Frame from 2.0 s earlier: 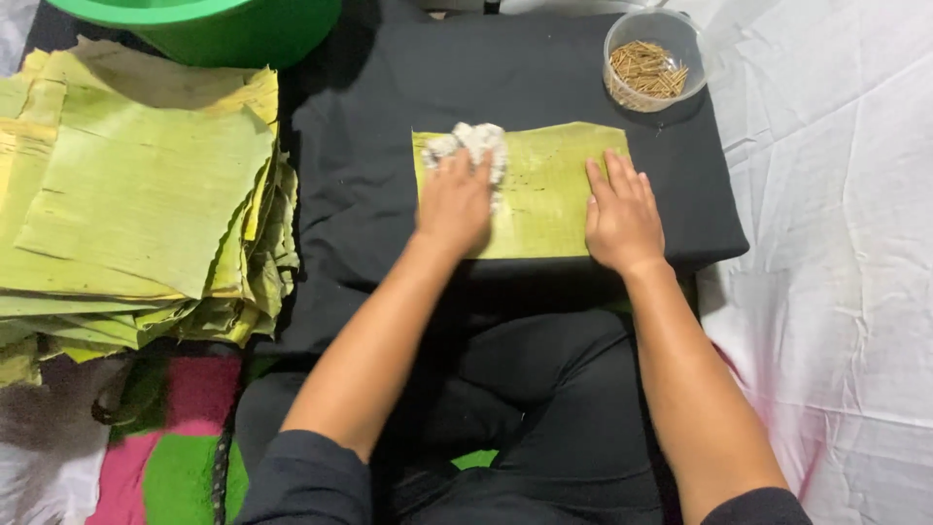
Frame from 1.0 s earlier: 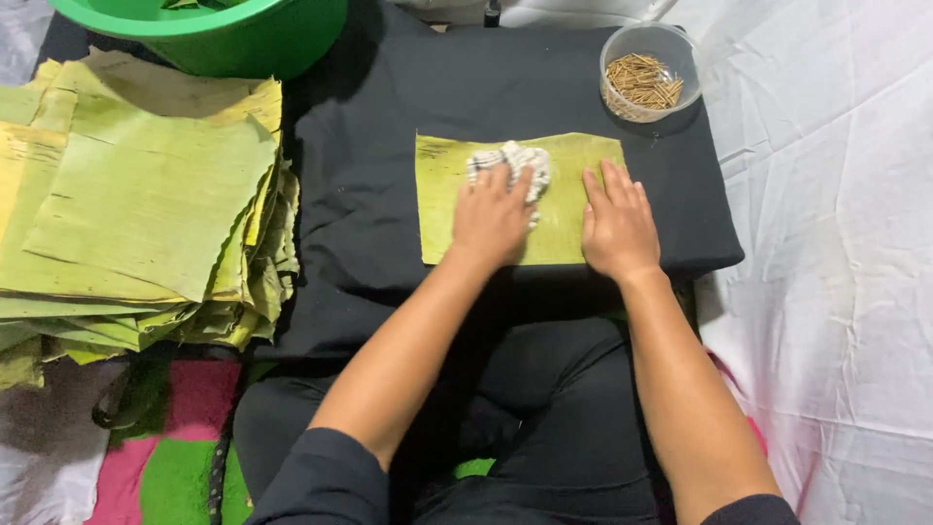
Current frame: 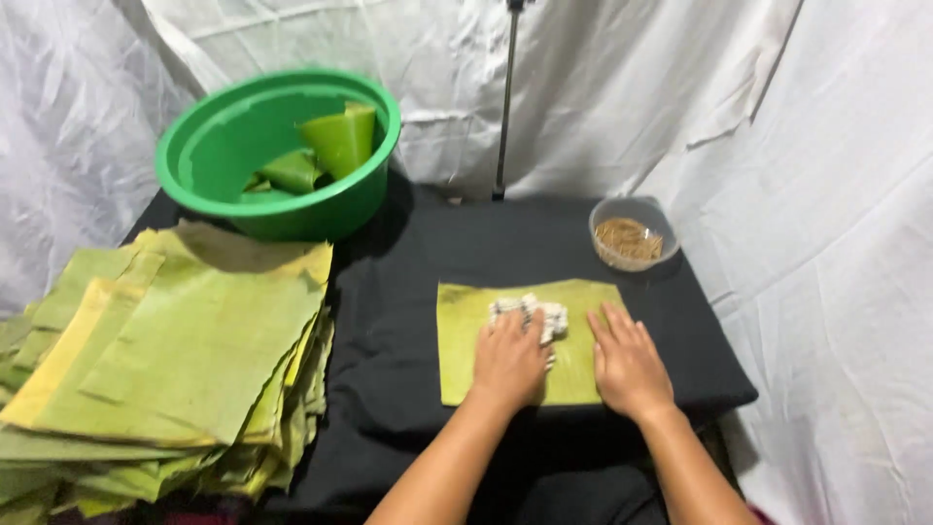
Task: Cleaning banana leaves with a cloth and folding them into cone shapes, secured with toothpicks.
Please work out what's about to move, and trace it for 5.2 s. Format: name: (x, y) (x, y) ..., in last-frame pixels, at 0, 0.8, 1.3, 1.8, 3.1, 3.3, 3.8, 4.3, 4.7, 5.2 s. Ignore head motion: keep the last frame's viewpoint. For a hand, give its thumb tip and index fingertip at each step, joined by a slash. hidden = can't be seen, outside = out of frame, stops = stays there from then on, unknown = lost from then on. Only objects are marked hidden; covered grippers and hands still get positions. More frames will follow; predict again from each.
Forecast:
white checkered cloth: (534, 321) (547, 324) (446, 316) (515, 341) (681, 329) (681, 329) (681, 329) (671, 343) (687, 335) (477, 322)
left hand: (549, 350)/(540, 312) (564, 342)/(569, 309) (455, 337)/(449, 307) (508, 371)/(512, 326) (446, 358)/(462, 354) (452, 342)/(469, 345) (413, 314)/(416, 315) (436, 348)/(435, 343) (441, 357)/(432, 328) (445, 351)/(435, 325)
right hand: (599, 347)/(591, 314) (597, 345)/(592, 315) (598, 347)/(591, 314) (550, 387)/(556, 327) (616, 405)/(622, 351) (592, 392)/(584, 368) (643, 317)/(655, 310) (642, 329)/(670, 305) (700, 335)/(700, 317) (489, 354)/(465, 327)

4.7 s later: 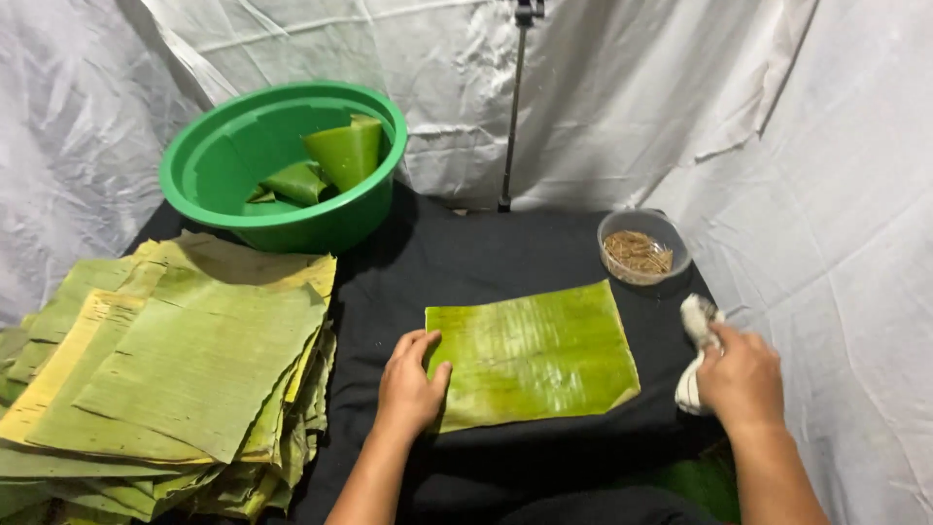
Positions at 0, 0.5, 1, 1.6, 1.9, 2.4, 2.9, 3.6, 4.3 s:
white checkered cloth: (700, 347) (482, 331) (623, 326) (502, 307) (588, 295) (477, 345) (602, 336) (510, 320) (515, 301)
right hand: (713, 349)/(714, 329) (493, 364)/(469, 336) (634, 353)/(616, 320) (517, 334)/(491, 307) (597, 324)/(580, 291) (489, 371)/(463, 343) (615, 366)/(593, 328) (525, 351)/(503, 322) (541, 330)/(511, 291)

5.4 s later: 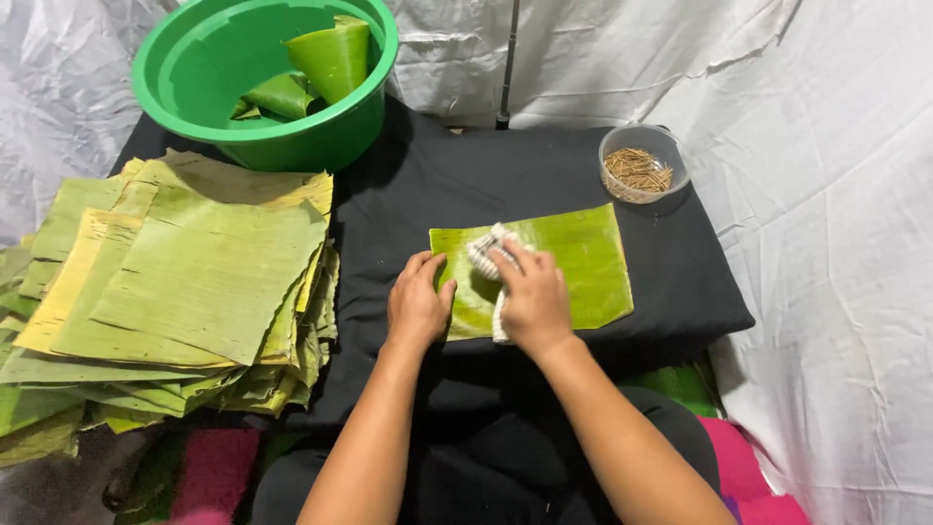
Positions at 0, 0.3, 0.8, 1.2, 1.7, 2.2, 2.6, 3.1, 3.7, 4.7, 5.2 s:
white checkered cloth: (493, 260) (542, 249) (563, 272) (557, 239) (428, 249) (558, 257) (496, 248) (456, 231) (459, 243) (484, 239) (399, 253)
left hand: (453, 284)/(442, 259) (454, 282)/(444, 255) (530, 276)/(517, 246) (593, 278)/(571, 238) (433, 280)/(436, 250) (568, 292)/(569, 257) (515, 278)/(508, 247) (454, 250)/(449, 217) (461, 266)/(461, 240) (481, 260)/(487, 235) (393, 270)/(392, 264)
right hand: (514, 288)/(489, 253) (553, 277)/(535, 249) (604, 270)/(596, 249) (597, 286)/(595, 249) (620, 290)/(599, 248) (618, 286)/(600, 246) (609, 274)/(601, 243) stops

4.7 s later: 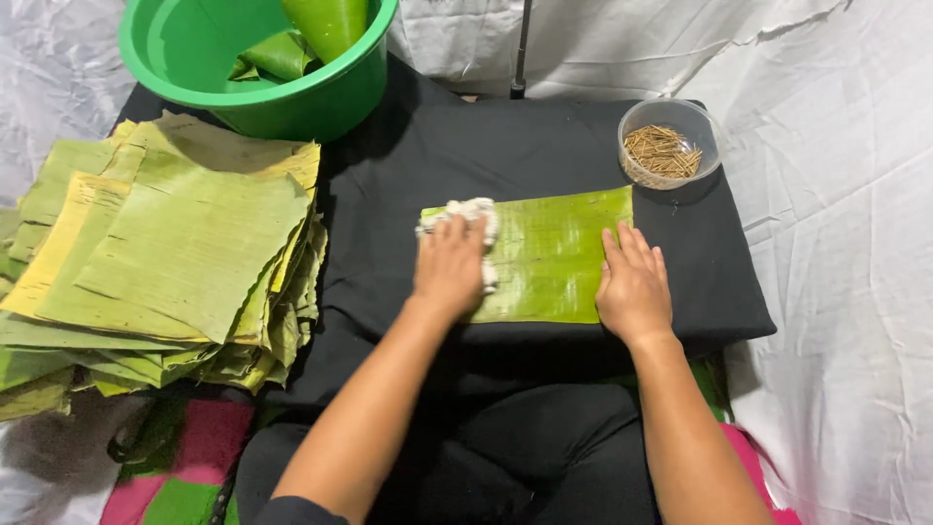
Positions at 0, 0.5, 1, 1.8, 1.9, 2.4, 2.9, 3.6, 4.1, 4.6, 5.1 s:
white checkered cloth: (466, 227) (376, 235) (365, 253) stops
banana leaf piece: (531, 258) (531, 258) (528, 263) (527, 258) (522, 259) (523, 300) (519, 323) (536, 255) (535, 267) (532, 262) (529, 333)
left hand: (473, 246)/(482, 220) (381, 252)/(382, 245) (435, 226)/(427, 210) (422, 295)/(416, 289) (421, 289)/(415, 282) (414, 268)/(410, 254) (465, 228)/(454, 206) (437, 236)/(418, 224) (449, 259)/(430, 258) (431, 252)/(426, 244) (508, 229)/(513, 227)
right hand: (608, 265)/(607, 234) (605, 266)/(612, 236) (618, 228)/(636, 204) (652, 300)/(635, 287) (650, 306)/(627, 300) (629, 266)/(616, 253) (496, 225)/(502, 225) (654, 239)/(656, 233) (620, 250)/(640, 253) (631, 238)/(635, 230) (553, 312)/(533, 308)

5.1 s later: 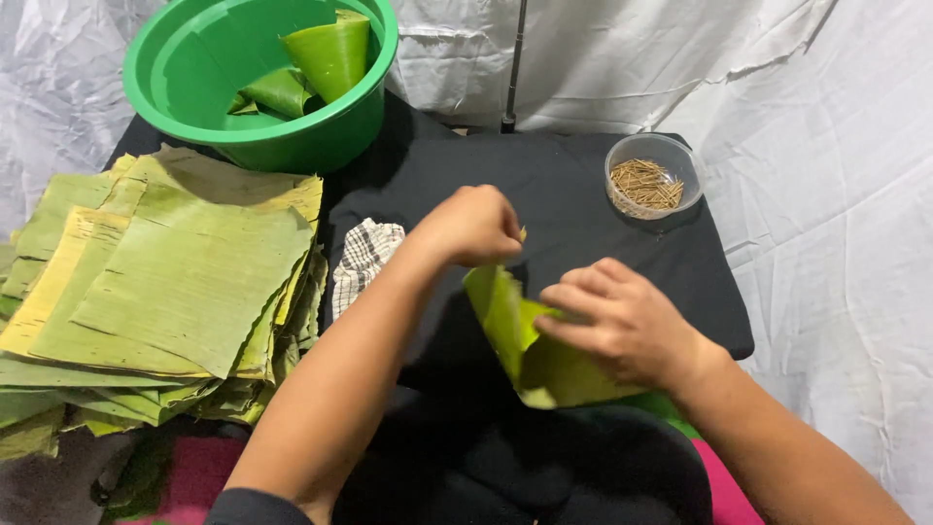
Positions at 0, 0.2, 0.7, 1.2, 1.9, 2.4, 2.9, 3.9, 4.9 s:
banana leaf piece: (542, 344) (540, 369) (569, 330) (550, 293) (538, 249) (535, 237) (565, 244) (583, 148) (582, 144)
left hand: (511, 247)/(515, 245) (541, 288)/(539, 283) (498, 295)/(505, 298) (532, 366)/(522, 330) (524, 313)/(528, 314) (542, 317)/(532, 303) (548, 302)/(559, 310) (576, 195)/(581, 193) (575, 193)/(581, 197)
right hand: (562, 325)/(540, 322) (544, 350)/(529, 342) (585, 283)/(568, 280) (650, 184)/(627, 180) (542, 319)/(558, 306) (553, 305)/(550, 296) (549, 301)/(583, 255) (642, 207)/(635, 204) (627, 201)/(619, 195)

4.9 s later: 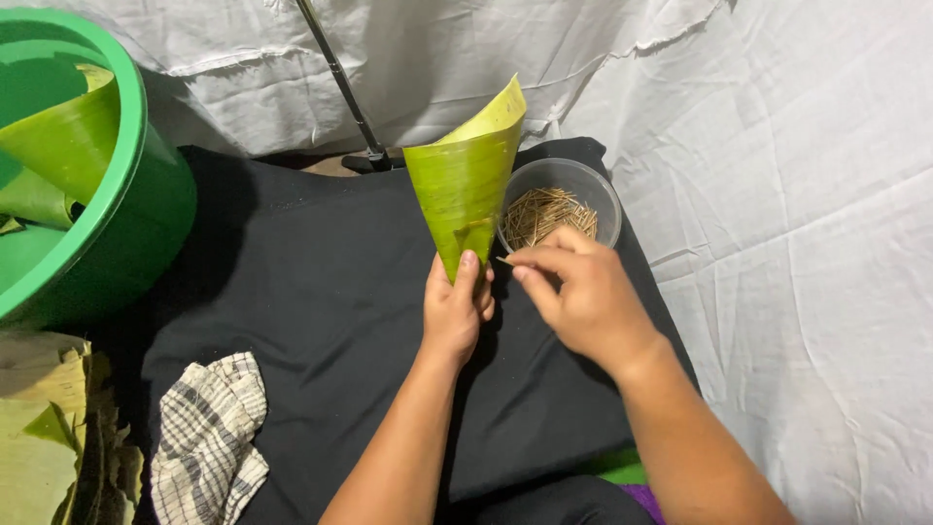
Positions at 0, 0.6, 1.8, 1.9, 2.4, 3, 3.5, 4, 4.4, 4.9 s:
banana leaf piece: (464, 187) (485, 186) (500, 191) (500, 191) (490, 193) (484, 197) (432, 244) (247, 344) outside outside
wooden toothpick: (506, 261) (501, 260) (504, 270) (503, 272) (493, 277) (484, 285) hidden hidden hidden hidden
left hand: (465, 252)/(475, 253) (481, 264)/(489, 260) (470, 262)/(494, 271) (469, 262)/(493, 270) (457, 265)/(492, 263) (457, 281)/(494, 272) (424, 333)/(442, 313) (257, 460)/(271, 409) outside (23, 165)/(3, 156)
right hand: (519, 274)/(509, 265) (515, 265)/(507, 265) (511, 269)/(505, 272) (509, 270)/(505, 275) (500, 272)/(494, 278) (491, 274)/(522, 288) (422, 337)/(464, 254) (269, 448)/(289, 350) outside (24, 155)/(30, 84)

